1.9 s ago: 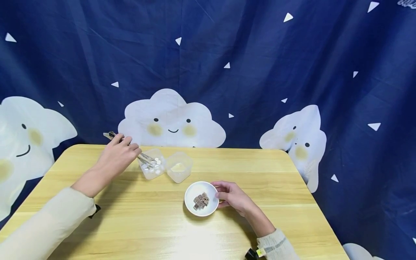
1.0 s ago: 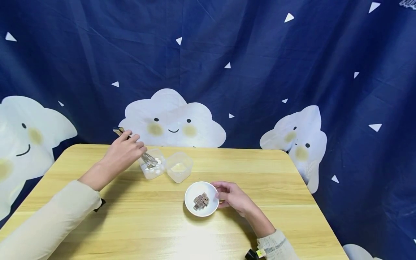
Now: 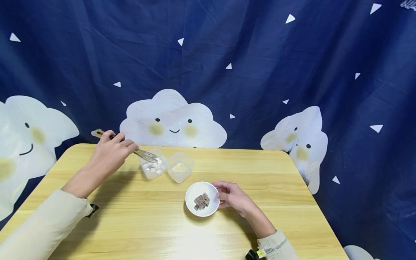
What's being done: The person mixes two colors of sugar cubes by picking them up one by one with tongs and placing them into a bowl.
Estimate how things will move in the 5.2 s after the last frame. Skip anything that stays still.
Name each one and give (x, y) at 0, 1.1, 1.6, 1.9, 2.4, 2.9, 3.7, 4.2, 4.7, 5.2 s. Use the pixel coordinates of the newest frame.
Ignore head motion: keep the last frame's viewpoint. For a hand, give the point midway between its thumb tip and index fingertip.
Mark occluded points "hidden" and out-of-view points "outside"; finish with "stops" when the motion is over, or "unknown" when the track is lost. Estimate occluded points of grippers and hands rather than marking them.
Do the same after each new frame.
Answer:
metal tongs: (139, 152) (139, 151) (150, 157) (159, 161) (168, 170) (177, 179) (177, 180) (164, 167) (150, 158) (138, 154)
white sugar cube: (158, 160) (160, 156) (173, 163) (181, 167) (190, 177) (197, 188) (197, 195) stops
left hand: (130, 145) (128, 147) (139, 153) (147, 158) (161, 169) (169, 177) (168, 177) (155, 164) (144, 154) (132, 149)

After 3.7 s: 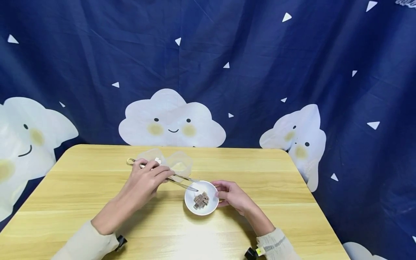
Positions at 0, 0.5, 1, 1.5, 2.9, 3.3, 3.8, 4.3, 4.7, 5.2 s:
metal tongs: (176, 179) (163, 166) (149, 157) (137, 154) (139, 155) (139, 155) (139, 155) (139, 155) stops
left hand: (167, 176) (153, 164) (142, 153) (130, 149) (130, 153) (131, 153) (131, 153) (131, 154) (131, 153) (129, 152)

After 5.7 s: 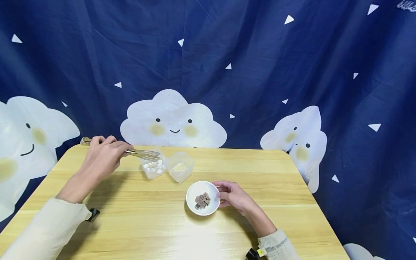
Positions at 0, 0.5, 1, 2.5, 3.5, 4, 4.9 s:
metal tongs: (135, 152) (135, 153) (138, 155) (173, 181) (170, 177) (157, 166) (143, 155)
white sugar cube: (157, 156) (158, 156) (162, 158) (194, 188) (195, 201) stops
left hand: (126, 149) (127, 149) (129, 154) (164, 179) (161, 175) (147, 162) (134, 153)

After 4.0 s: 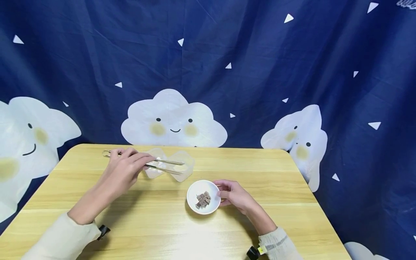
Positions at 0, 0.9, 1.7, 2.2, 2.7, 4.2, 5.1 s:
metal tongs: (157, 165) (144, 154) (138, 154) (140, 156) (142, 157) stops
left hand: (148, 161) (135, 153) (129, 152) (132, 155) (135, 155) stops

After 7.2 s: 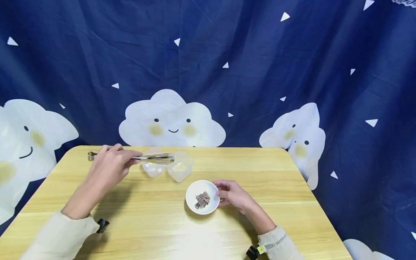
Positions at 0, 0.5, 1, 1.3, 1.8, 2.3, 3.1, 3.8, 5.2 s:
metal tongs: (148, 158) (158, 165) (168, 173) (172, 180) (174, 185) (173, 185) (158, 165) (146, 157) (140, 155)
white sugar cube: (170, 159) (181, 167) (190, 176) (194, 183) (194, 189) (193, 189) (193, 197) stops
left hand: (137, 157) (148, 165) (158, 173) (162, 179) (163, 184) (163, 183) (147, 164) (136, 155) (130, 155)

